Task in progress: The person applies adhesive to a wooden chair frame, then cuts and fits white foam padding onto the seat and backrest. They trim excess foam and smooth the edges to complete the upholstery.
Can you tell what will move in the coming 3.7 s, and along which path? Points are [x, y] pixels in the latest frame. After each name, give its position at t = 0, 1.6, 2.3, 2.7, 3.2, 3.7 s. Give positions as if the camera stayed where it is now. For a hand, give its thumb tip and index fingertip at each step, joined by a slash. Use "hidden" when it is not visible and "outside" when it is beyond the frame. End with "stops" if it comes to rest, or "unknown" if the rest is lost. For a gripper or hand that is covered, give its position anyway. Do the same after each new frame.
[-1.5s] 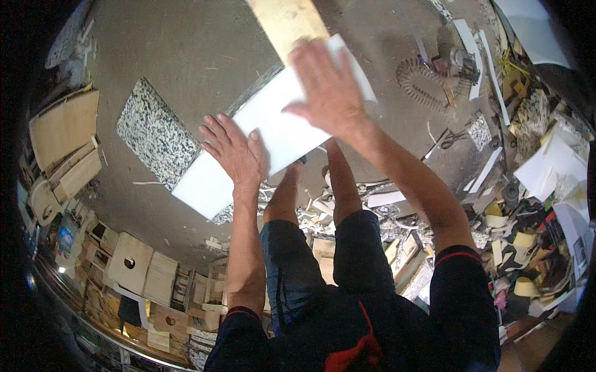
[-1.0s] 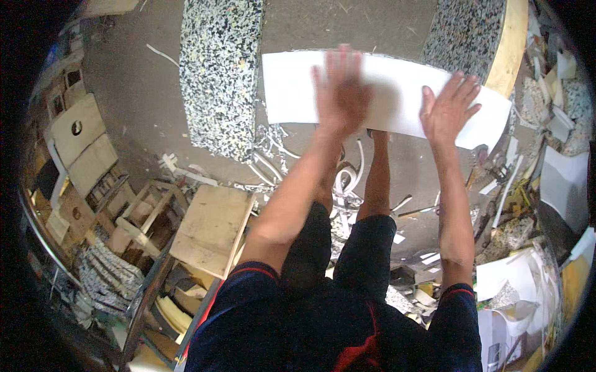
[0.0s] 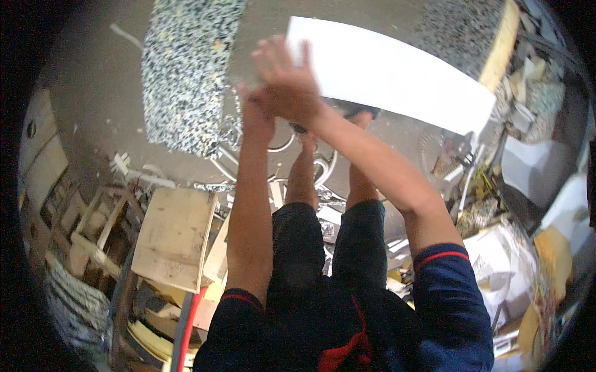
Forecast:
long knife with wooden handle: hidden [374, 203] [371, 207] [432, 190] [514, 130] [523, 78]
left hand: [236, 88]/[271, 78] [329, 160]/[312, 150] [352, 186]/[343, 179] [421, 210]/[414, 202] [439, 197]/[431, 186] [489, 153]/[483, 152]
right hand: [250, 89]/[258, 54] [368, 213]/[372, 211] [368, 212]/[370, 211] [450, 207]/[452, 204] [518, 146]/[515, 136] [525, 70]/[517, 62]

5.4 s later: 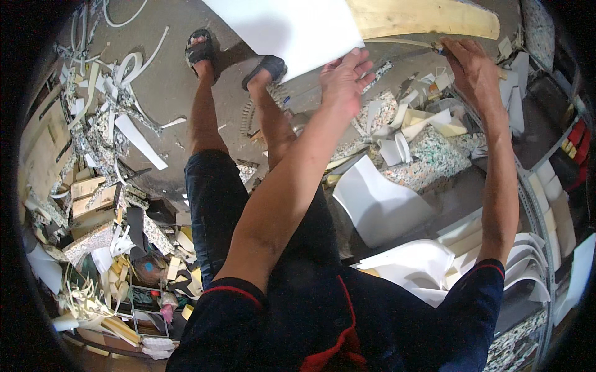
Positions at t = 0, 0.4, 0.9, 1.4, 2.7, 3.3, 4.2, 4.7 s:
white foam sheet: [293, 28] [293, 28] [293, 28] [293, 28] outside outside hidden hidden
long knife with wooden handle: [424, 44] [405, 42] [273, 81] [327, 107] [328, 78] [312, 45] outside hidden
left hand: [357, 49]/[352, 49] [359, 48]/[353, 48] [351, 75]/[352, 72] [239, 80]/[241, 75] [274, 46]/[276, 48] [280, 52]/[281, 52] outside [133, 105]/[136, 102]
right hand: [450, 55]/[441, 36] [434, 51]/[427, 35] [330, 89]/[320, 73] [351, 139]/[354, 123] [337, 111]/[344, 96] [327, 82]/[333, 66] outside outside

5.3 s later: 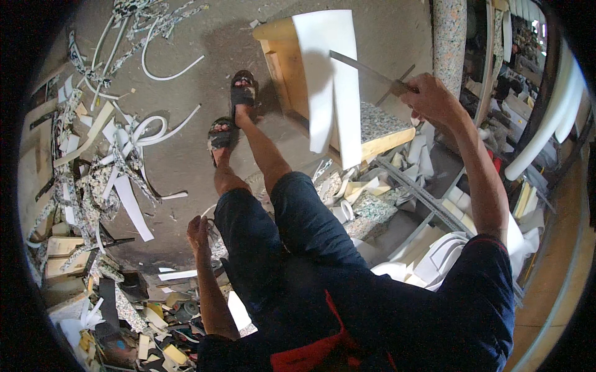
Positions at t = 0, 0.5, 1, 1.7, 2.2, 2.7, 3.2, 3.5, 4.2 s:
wooden chair frame with speckled foam padding: [326, 98] [326, 98] [326, 98] [326, 98] [349, 111] [370, 139] [332, 160] [326, 164] [307, 152]
white foam sheet: [333, 79] [333, 79] [333, 79] [333, 79] [325, 83] [355, 142] [324, 208] [321, 212] [329, 215]
long knife with wooden handle: [377, 76] [370, 53] [398, 77] [371, 131] [336, 179] [357, 197] [366, 209] [360, 212] [367, 208]
left hand: [202, 218]/[199, 216] [213, 211]/[211, 211] [183, 184]/[180, 186] [216, 4]/[213, 17] outside/[278, 7] [305, 58]/[309, 55] [313, 158]/[360, 143] [297, 163]/[342, 155] [298, 167]/[332, 151]
right hand: [401, 93]/[407, 99] [401, 63]/[411, 72] [437, 98]/[434, 98] [348, 161]/[349, 162] [310, 203]/[312, 205] [339, 200]/[335, 199] [349, 208]/[348, 211] [341, 211]/[340, 216] [353, 210]/[352, 215]

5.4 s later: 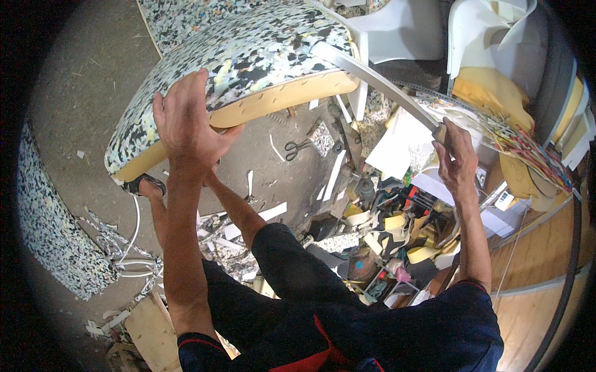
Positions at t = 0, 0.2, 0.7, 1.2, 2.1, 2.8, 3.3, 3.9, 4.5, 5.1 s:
wooden chair frame with speckled foam padding: [237, 70] [238, 66] [237, 68] [236, 67] [238, 68] [236, 71] [226, 62] [232, 43] [236, 21] [239, 11]
long knife with wooden handle: [386, 88] [382, 87] [391, 91] [393, 90] [401, 79] [377, 52] [425, 63] [286, 83] [303, 71] [309, 80]
left hand: [237, 120]/[205, 69] [233, 123]/[203, 71] [233, 126]/[203, 73] [230, 132]/[198, 78] [225, 135]/[193, 83] [225, 137]/[193, 86] [219, 131]/[185, 75] [214, 125]/[188, 70] [231, 111]/[214, 59] [229, 104]/[224, 71]
right hand: [440, 143]/[448, 118] [437, 145]/[446, 117] [445, 144]/[452, 117] [448, 143]/[454, 113] [471, 137]/[471, 101] [451, 97]/[445, 64] [420, 124]/[426, 109] [243, 144]/[267, 136] [259, 119]/[284, 115] [261, 115]/[283, 113]

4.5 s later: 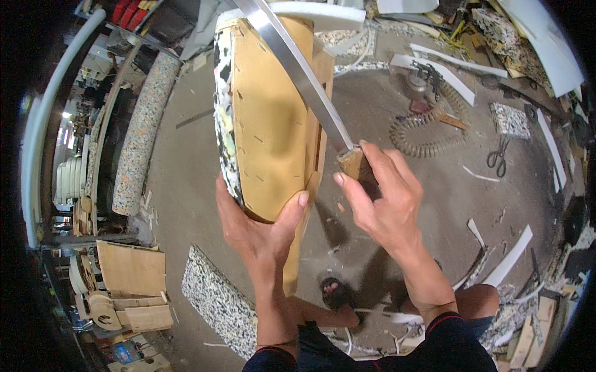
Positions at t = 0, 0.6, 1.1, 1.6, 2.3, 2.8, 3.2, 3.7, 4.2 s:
wooden chair frame with speckled foam padding: [270, 121] [283, 134] [279, 147] [282, 160] [283, 164] [273, 161] [266, 164] [265, 164] [259, 160]
long knife with wooden handle: [309, 88] [310, 87] [298, 106] [283, 120] [266, 129] [244, 134] [236, 140] [303, 121] [339, 77]
left hand: [300, 195]/[230, 171] [289, 191]/[238, 172] [282, 204]/[222, 185] [279, 210]/[228, 196] [280, 221]/[219, 203] [286, 234]/[215, 212] [281, 238]/[210, 217] [284, 236]/[218, 218] [291, 228]/[222, 216]
right hand: [344, 177]/[363, 145] [344, 170]/[361, 144] [331, 178]/[346, 153] [318, 188]/[327, 167] [304, 198]/[305, 171] [287, 201]/[280, 174] [283, 209]/[270, 187] [319, 206]/[310, 180] [445, 137]/[451, 100]

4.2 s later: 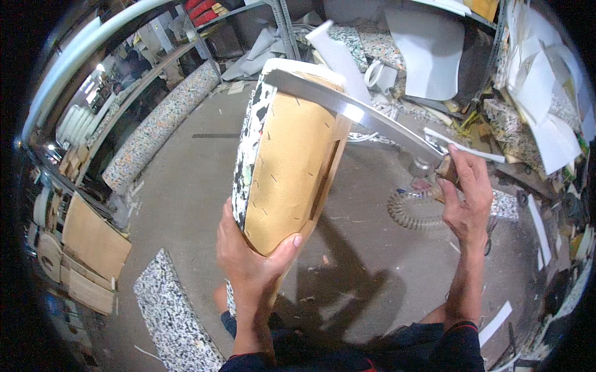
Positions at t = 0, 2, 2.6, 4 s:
wooden chair frame with speckled foam padding: [289, 163] [266, 202] [271, 188] [255, 266]
white foam sheet: [303, 70] [303, 70] [303, 70] [208, 240]
long knife with wooden handle: [372, 119] [288, 139] [179, 101] [313, 155]
left hand: [293, 236]/[233, 199] [281, 281]/[218, 247] [284, 268]/[221, 236] [222, 343]/[217, 342]
right hand: [444, 184]/[453, 147] [426, 153]/[402, 97] [282, 138]/[302, 107] [304, 149]/[301, 157]

